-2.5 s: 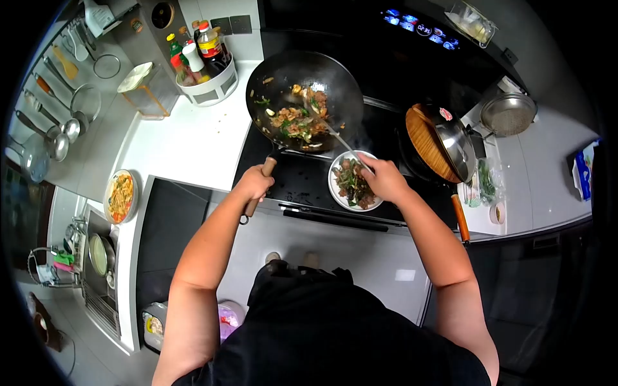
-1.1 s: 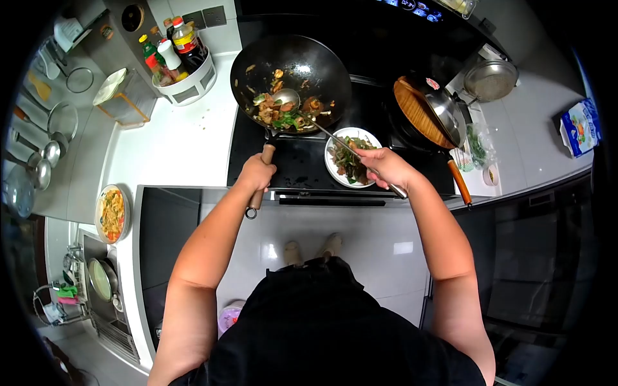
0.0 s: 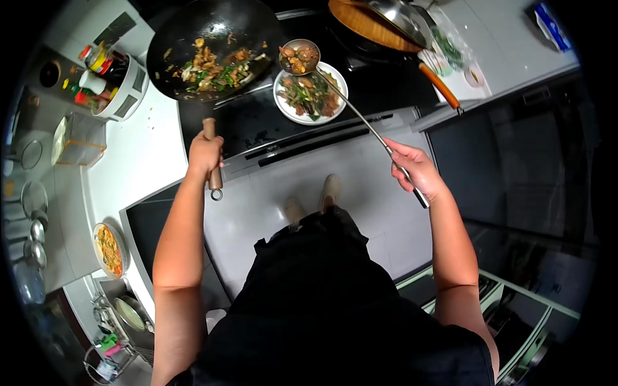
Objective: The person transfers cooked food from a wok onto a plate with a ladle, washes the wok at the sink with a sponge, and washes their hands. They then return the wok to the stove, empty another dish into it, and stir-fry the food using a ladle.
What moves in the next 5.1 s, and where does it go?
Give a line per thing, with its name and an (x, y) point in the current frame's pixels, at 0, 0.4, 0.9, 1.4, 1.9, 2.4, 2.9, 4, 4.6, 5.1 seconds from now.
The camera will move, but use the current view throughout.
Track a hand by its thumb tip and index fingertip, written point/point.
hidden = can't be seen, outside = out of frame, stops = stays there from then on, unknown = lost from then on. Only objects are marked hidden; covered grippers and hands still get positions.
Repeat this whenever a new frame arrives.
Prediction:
black wok with wooden handle: (214, 50) (217, 48) (210, 47) (208, 44) (209, 44) (233, 28) (267, 34) (276, 34) (272, 37) (263, 32)
long steel ladle: (350, 106) (360, 114) (335, 87) (255, 60) (272, 58) (307, 41) (360, 89) (370, 78) (370, 96) (376, 93)
left hand: (221, 138)/(218, 137) (222, 136)/(218, 137) (223, 137)/(220, 137) (221, 137)/(217, 135) (220, 139)/(217, 132) (213, 150)/(210, 138) (252, 158)/(243, 151) (258, 158)/(247, 153) (258, 157)/(248, 151) (249, 158)/(239, 154)
right hand: (393, 156)/(381, 142) (392, 166)/(388, 145) (377, 149)/(373, 125) (316, 83)/(300, 70) (348, 69)/(323, 59) (366, 93)/(354, 71) (413, 140)/(403, 120) (412, 127)/(407, 107) (415, 138)/(406, 121) (422, 140)/(416, 121)

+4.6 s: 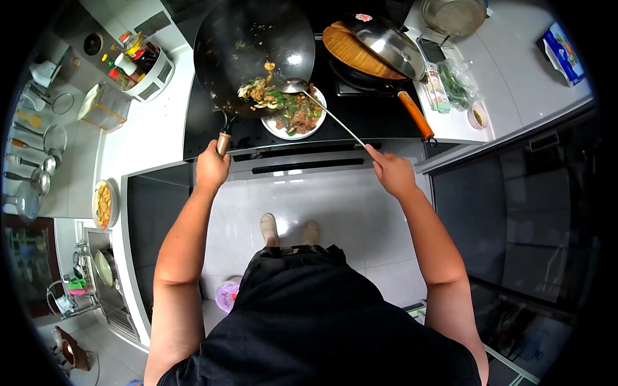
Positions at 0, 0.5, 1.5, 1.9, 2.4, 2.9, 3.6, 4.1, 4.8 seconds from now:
black wok with wooden handle: (255, 58) (247, 53) (255, 51) (256, 53) (245, 45) (252, 38) (243, 45) (255, 51) (255, 51)
long steel ladle: (335, 118) (337, 114) (324, 110) (341, 131) (308, 96) (307, 124) (325, 126) (338, 134) (326, 116)
left hand: (226, 155)/(220, 148) (219, 154)/(212, 149) (221, 150)/(214, 144) (219, 154)/(212, 147) (208, 155)/(200, 147) (218, 147)/(210, 140) (215, 150)/(208, 141) stops
right hand: (376, 164)/(369, 146) (381, 166)/(374, 146) (366, 158)/(358, 138) (390, 181)/(379, 163) (362, 160)/(355, 139) (359, 179)/(350, 161) (379, 179)/(368, 162) (385, 184)/(375, 167) (373, 166)/(363, 149)

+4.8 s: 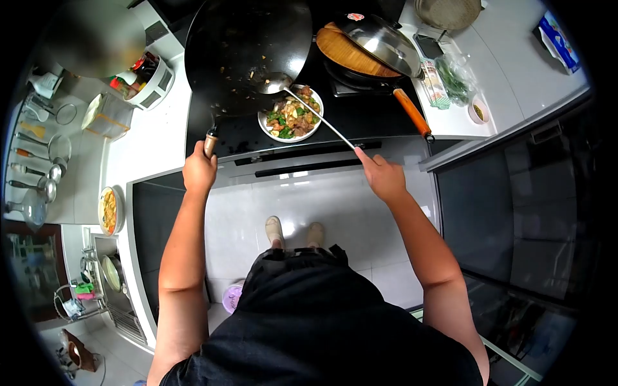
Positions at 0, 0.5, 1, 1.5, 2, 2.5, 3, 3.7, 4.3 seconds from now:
black wok with wooden handle: (249, 56) (227, 61) (112, 196) (105, 298) (111, 282) (115, 283) (110, 285) stops
long steel ladle: (320, 118) (288, 98) (117, 219) (103, 291) (97, 272) (99, 272) (96, 270) (96, 270) (102, 274)
left hand: (213, 156)/(205, 148) (209, 172)/(202, 165) (148, 283)/(146, 281) (133, 328)/(133, 329) (125, 318)/(126, 319) (119, 323)/(117, 325) (83, 263)/(80, 260) (84, 243)/(82, 241) (98, 311)/(96, 311)
right hand: (369, 165)/(358, 149) (341, 152)/(331, 130) (169, 219)/(154, 209) (121, 283)/(114, 280) (106, 263)/(104, 261) (101, 260)/(100, 258) (95, 238)/(100, 237) (99, 212)/(100, 210) (103, 254)/(104, 252)

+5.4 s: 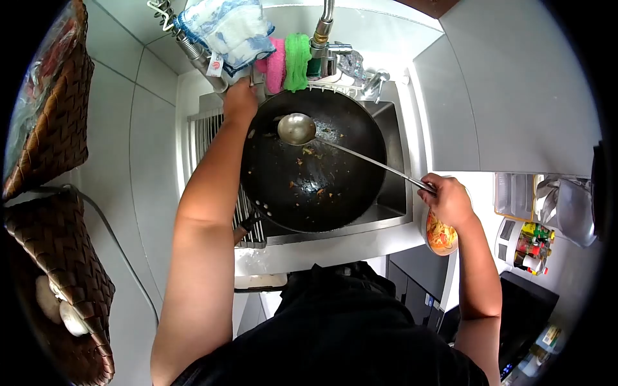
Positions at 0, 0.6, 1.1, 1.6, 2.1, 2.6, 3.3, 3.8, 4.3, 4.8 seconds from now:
long steel ladle: (359, 155) (375, 173) (397, 217) (400, 214) (375, 236) (307, 230) (320, 186) (335, 157) (325, 162) (274, 190)
left hand: (252, 88)/(249, 85) (256, 88)/(250, 80) (387, 229)/(386, 238) (368, 276)/(367, 272) (372, 251)/(378, 248) (304, 266)/(297, 269) (304, 226)/(290, 224) (311, 200)/(298, 200) (296, 206)/(284, 204) (244, 239)/(238, 242)
right hand: (422, 192)/(426, 184) (434, 206)/(437, 198) (426, 231)/(421, 237) (416, 228)/(407, 239) (387, 252)/(375, 265) (373, 274)/(363, 263) (426, 121)/(419, 108) (397, 93)/(387, 78) (392, 79)/(385, 71) (314, 77)/(316, 60)

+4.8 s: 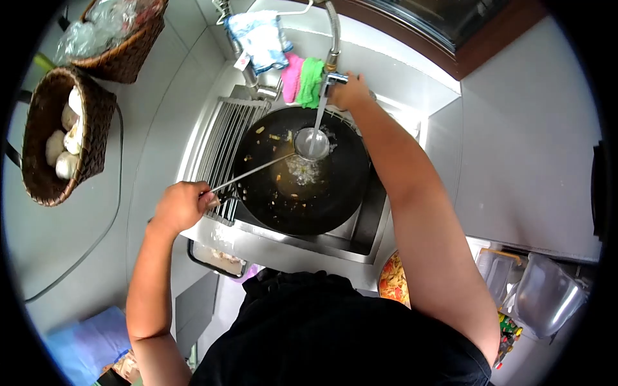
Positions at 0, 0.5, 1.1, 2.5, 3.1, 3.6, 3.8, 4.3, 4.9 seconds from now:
long steel ladle: (251, 173) (241, 182) (238, 180) (241, 179) (253, 170) (234, 179) (233, 183) (249, 172) (253, 177)
dark green scouring sponge: (335, 89) (345, 119) (301, 134) (273, 148) (238, 172) (281, 165) (270, 147) (303, 132) (315, 136)
left hand: (210, 196)/(205, 197) (202, 202)/(198, 201) (208, 204)/(197, 205) (215, 199)/(207, 202) (213, 200)/(207, 203) (207, 205)/(197, 197) (203, 208)/(196, 206) (202, 206)/(197, 215) (207, 210)/(199, 215)
right hand: (327, 102)/(336, 89) (362, 124)/(364, 112) (295, 152)/(304, 141) (278, 166)/(271, 153) (243, 197)/(234, 184) (275, 165)/(278, 157) (274, 151)/(274, 140) (304, 155)/(302, 137) (312, 132)/(307, 120)

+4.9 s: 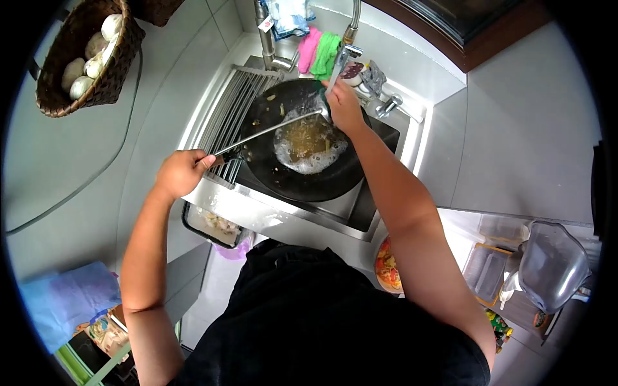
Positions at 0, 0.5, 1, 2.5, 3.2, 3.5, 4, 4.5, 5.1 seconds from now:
long steel ladle: (263, 132) (258, 127) (252, 124) (253, 134) (265, 126) (262, 136) (244, 132) (247, 131) (262, 139)
dark green scouring sponge: (326, 102) (320, 93) (339, 94) (308, 110) (305, 109) (281, 130) (345, 80) (353, 64) (353, 64)
left hand: (212, 159)/(203, 165) (208, 157)/(200, 165) (202, 153)/(192, 165) (217, 160)/(205, 171) (232, 149)/(221, 157) (236, 156)/(224, 163) (197, 165)/(187, 172) (203, 158)/(191, 161) (215, 170)/(202, 171)
right hand: (324, 98)/(320, 86) (316, 98)/(321, 85) (344, 76)/(336, 73) (296, 106)/(294, 95) (304, 113)/(307, 103) (283, 134)/(282, 124) (340, 73)/(344, 76) (324, 81)/(324, 90) (380, 106)/(375, 105)

